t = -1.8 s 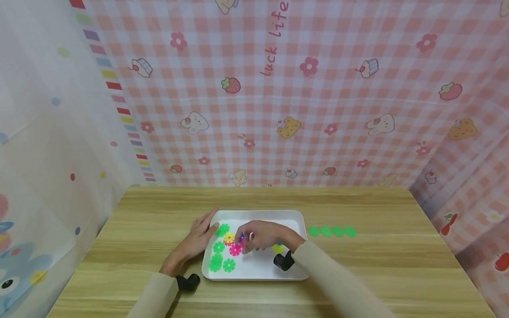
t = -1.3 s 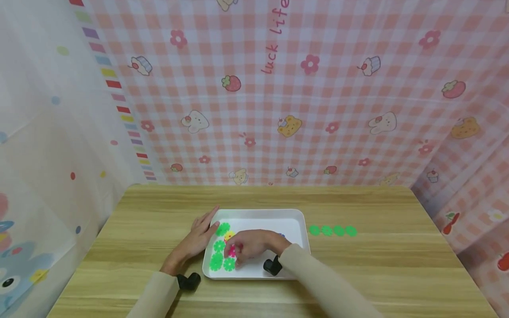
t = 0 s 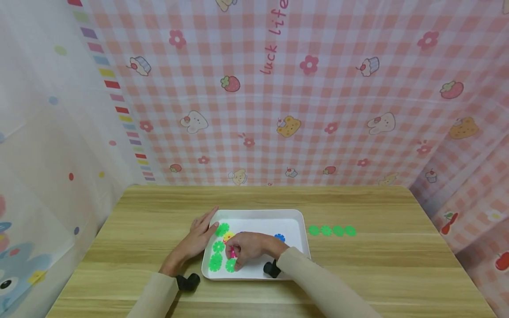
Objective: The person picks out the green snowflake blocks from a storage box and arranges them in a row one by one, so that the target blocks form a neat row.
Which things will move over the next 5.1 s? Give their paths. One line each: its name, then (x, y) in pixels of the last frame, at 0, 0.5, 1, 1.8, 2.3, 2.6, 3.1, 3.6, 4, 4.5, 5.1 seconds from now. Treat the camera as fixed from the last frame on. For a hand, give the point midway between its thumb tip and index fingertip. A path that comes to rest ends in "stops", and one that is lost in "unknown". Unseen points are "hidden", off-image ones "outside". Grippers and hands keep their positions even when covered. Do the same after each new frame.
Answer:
green snowflake block: (231, 265) (233, 265) (235, 265) (257, 240) (278, 228) (295, 225) (329, 221) (356, 225) (363, 228) stops
right hand: (233, 259) (233, 257) (235, 256) (254, 233) (275, 222) (291, 220) (324, 215) (351, 217) (357, 221) stops

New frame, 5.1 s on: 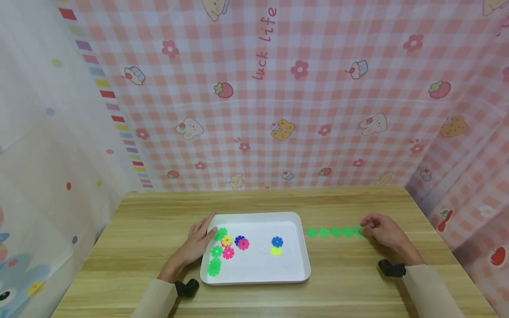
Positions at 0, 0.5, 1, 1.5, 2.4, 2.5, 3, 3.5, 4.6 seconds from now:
right hand: (354, 224) (351, 221) (318, 211) (275, 211) (229, 230) (226, 231) (219, 230) (219, 231) (222, 234)

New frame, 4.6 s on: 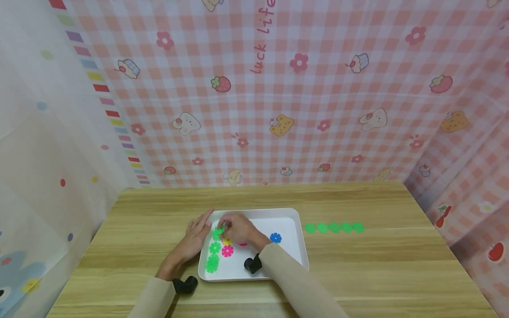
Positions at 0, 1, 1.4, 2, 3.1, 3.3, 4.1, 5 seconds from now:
green snowflake block: (221, 231) (232, 226) (246, 222) (279, 217) (352, 219) (361, 221) (370, 226) (369, 228)
right hand: (220, 230) (233, 221) (246, 217) (278, 211) (348, 211) (357, 213) (367, 221) (366, 221)

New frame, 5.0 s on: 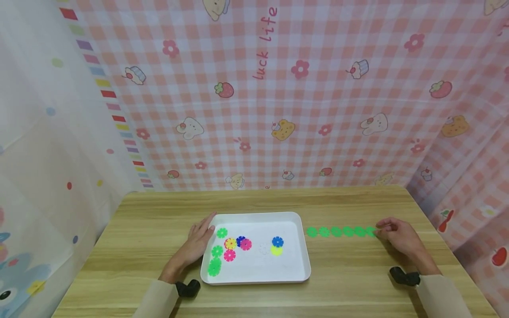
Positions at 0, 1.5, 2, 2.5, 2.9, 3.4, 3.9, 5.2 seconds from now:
green snowflake block: (222, 232) (222, 232) (222, 232) (224, 235) (226, 238) (235, 235) (256, 223) (356, 217)
right hand: (368, 225) (233, 227) (223, 228) (223, 233) (225, 235) (233, 230) (253, 221) (348, 213)

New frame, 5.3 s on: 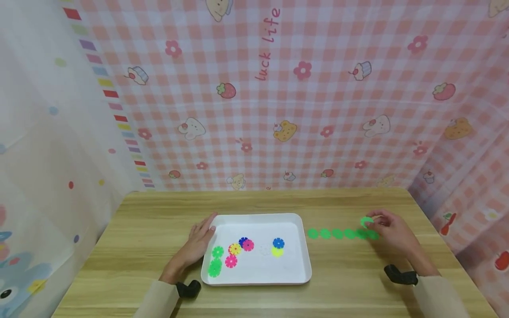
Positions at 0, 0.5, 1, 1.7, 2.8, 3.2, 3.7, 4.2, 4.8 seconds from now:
green snowflake block: (367, 222) (387, 229) (384, 230) stops
right hand: (358, 216) (378, 224) (376, 225) (377, 227) (273, 215) (239, 228) (221, 241) (219, 247) (222, 245)

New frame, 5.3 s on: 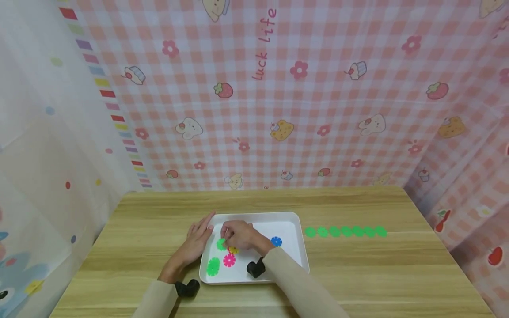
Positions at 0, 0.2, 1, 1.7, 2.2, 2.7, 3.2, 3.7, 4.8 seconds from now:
green snowflake block: (222, 244) (227, 237) (258, 223) (304, 216) (343, 215) (378, 221) (392, 226) (392, 229) (390, 233)
right hand: (224, 238) (229, 231) (258, 219) (304, 212) (340, 210) (374, 215) (386, 222) (387, 224) (380, 218)

